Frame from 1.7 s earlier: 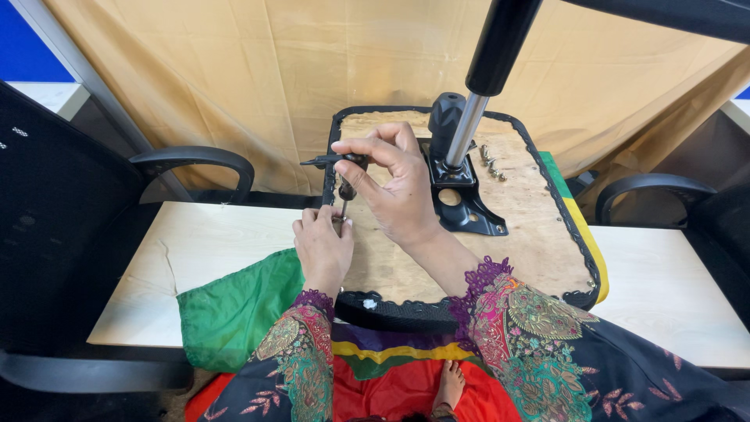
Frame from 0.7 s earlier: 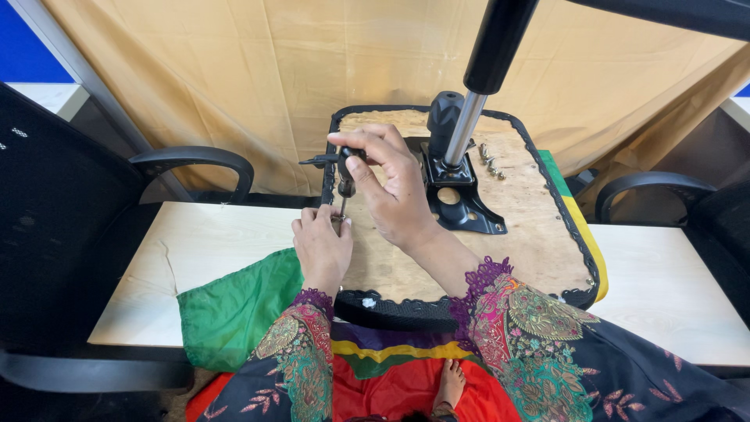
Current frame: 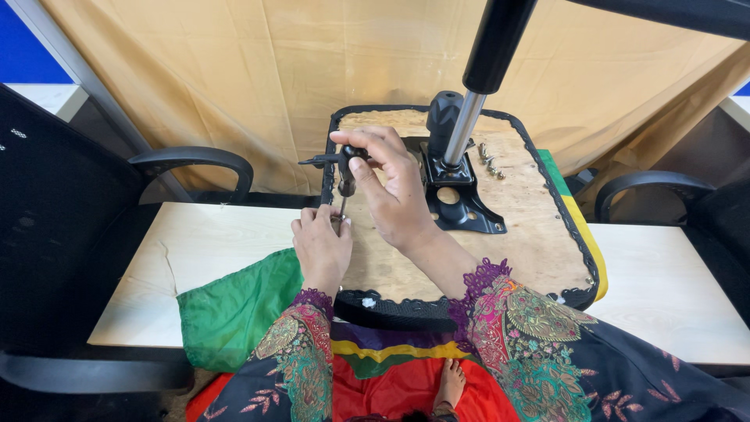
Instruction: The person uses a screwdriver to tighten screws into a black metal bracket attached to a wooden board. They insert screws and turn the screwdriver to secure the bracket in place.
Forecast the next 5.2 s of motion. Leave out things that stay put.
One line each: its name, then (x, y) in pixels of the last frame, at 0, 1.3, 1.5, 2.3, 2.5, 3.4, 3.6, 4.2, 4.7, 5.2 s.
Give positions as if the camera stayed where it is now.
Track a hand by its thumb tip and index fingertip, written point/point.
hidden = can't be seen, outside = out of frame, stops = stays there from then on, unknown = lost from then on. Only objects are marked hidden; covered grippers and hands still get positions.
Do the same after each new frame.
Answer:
black-handled screwdriver: (347, 183) (343, 187) (342, 186) (346, 185) (348, 186) (350, 182) (348, 184) (364, 185) (551, 165) (543, 197)
right hand: (349, 163)/(336, 138) (343, 171)/(329, 147) (344, 169)/(325, 147) (346, 166)/(340, 138) (346, 165)/(340, 143) (358, 159)/(343, 139) (348, 167)/(341, 145) (373, 178)/(374, 133) (581, 155)/(622, 138) (551, 207)/(577, 213)

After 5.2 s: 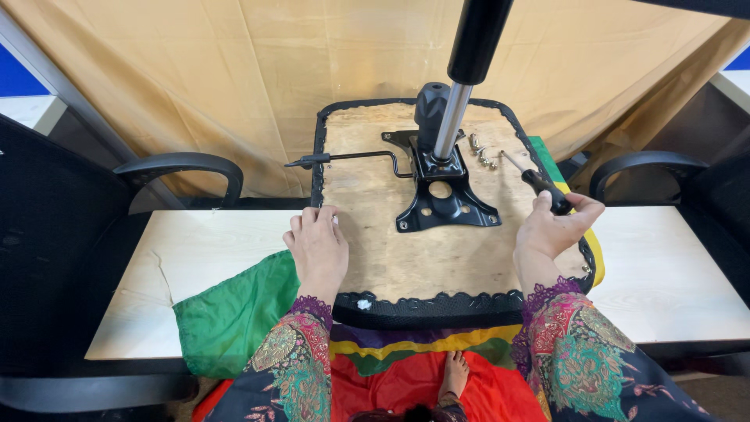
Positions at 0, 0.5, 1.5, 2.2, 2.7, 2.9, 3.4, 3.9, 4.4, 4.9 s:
black-handled screwdriver: (536, 183) (513, 186) stops
right hand: (544, 192)/(571, 197) (514, 208)/(523, 202) (451, 219)/(463, 210) stops

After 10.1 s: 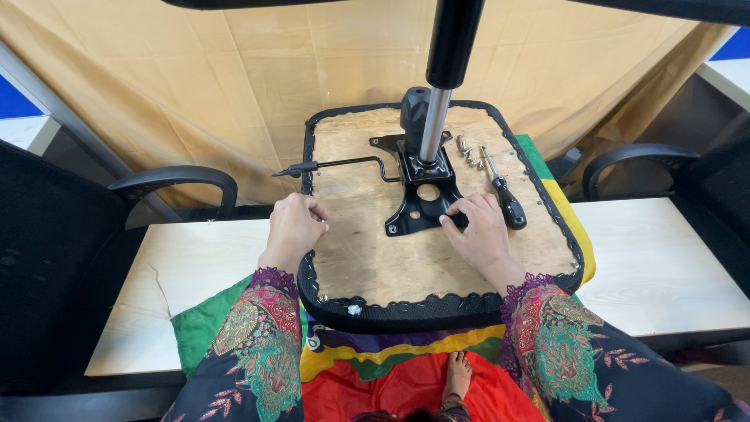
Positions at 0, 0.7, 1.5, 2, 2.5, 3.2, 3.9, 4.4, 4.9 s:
left hand: (325, 227)/(325, 218) (329, 225)/(322, 220) (334, 220)/(323, 216) (324, 225)/(329, 215) (335, 221)/(314, 223) (338, 219)/(316, 209) (318, 222)/(328, 216) (331, 217)/(311, 222) (325, 221)/(320, 216)

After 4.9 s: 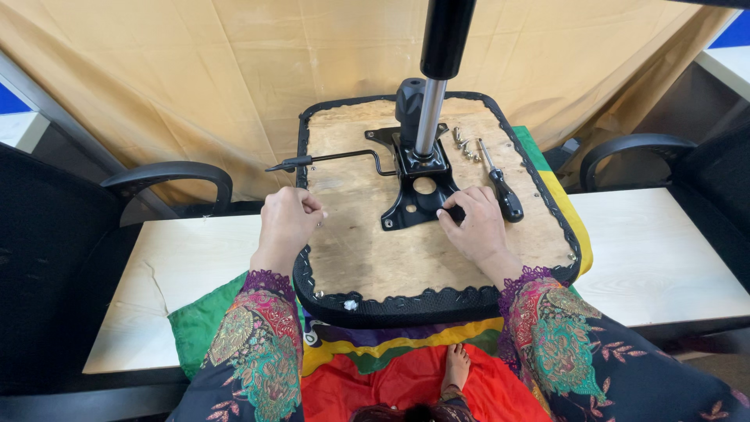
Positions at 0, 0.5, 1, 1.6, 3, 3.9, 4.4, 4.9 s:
black-handled screwdriver: (498, 181) (498, 181) (498, 181) (498, 181) (507, 192) (525, 189) (520, 184) (619, 156)
small metal screw: hidden (367, 209) (419, 193) (432, 180) hidden hidden hidden hidden
left hand: (322, 215)/(317, 210) (365, 193)/(364, 197) (428, 190)/(421, 198) (427, 168)/(428, 180) (430, 228)/(407, 198) (413, 236)/(400, 210) (394, 238)/(385, 217) (402, 240)/(389, 221)
right hand: (441, 212)/(448, 208) (442, 209)/(449, 206) (425, 188)/(424, 187) (436, 186)/(441, 180) (504, 187)/(516, 179) (524, 201)/(538, 193) (541, 202)/(549, 189) (652, 147)/(675, 141)

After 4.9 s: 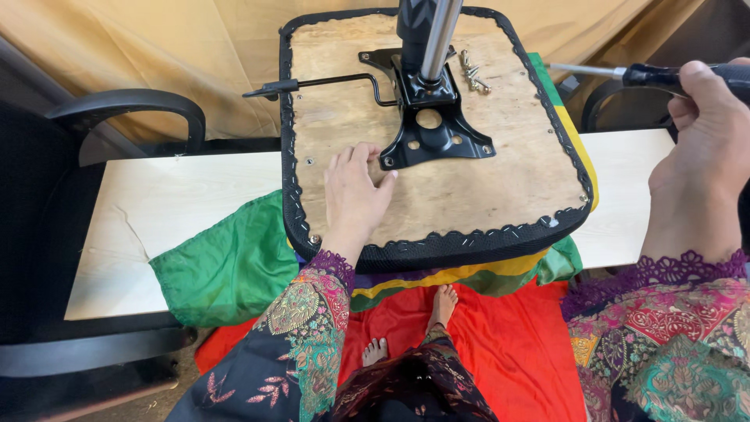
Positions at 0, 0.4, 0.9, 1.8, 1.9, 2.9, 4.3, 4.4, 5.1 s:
black-handled screwdriver: (650, 76) (635, 118) (626, 115) (673, 147) (670, 144) (663, 152) (655, 147) stops
left hand: (392, 174)/(378, 152) (408, 181)/(383, 150) (407, 180)/(381, 148) (399, 185)/(376, 152) (397, 186)/(375, 156) (388, 190)/(371, 157) (393, 195)/(372, 158) stops
right hand: (693, 65)/(720, 58) (655, 72)/(699, 55) (650, 78)/(697, 50) (685, 117)/(749, 72) (679, 116)/(742, 68) (667, 124)/(730, 80) (657, 124)/(716, 68) (653, 125)/(716, 66) (672, 107)/(717, 72)

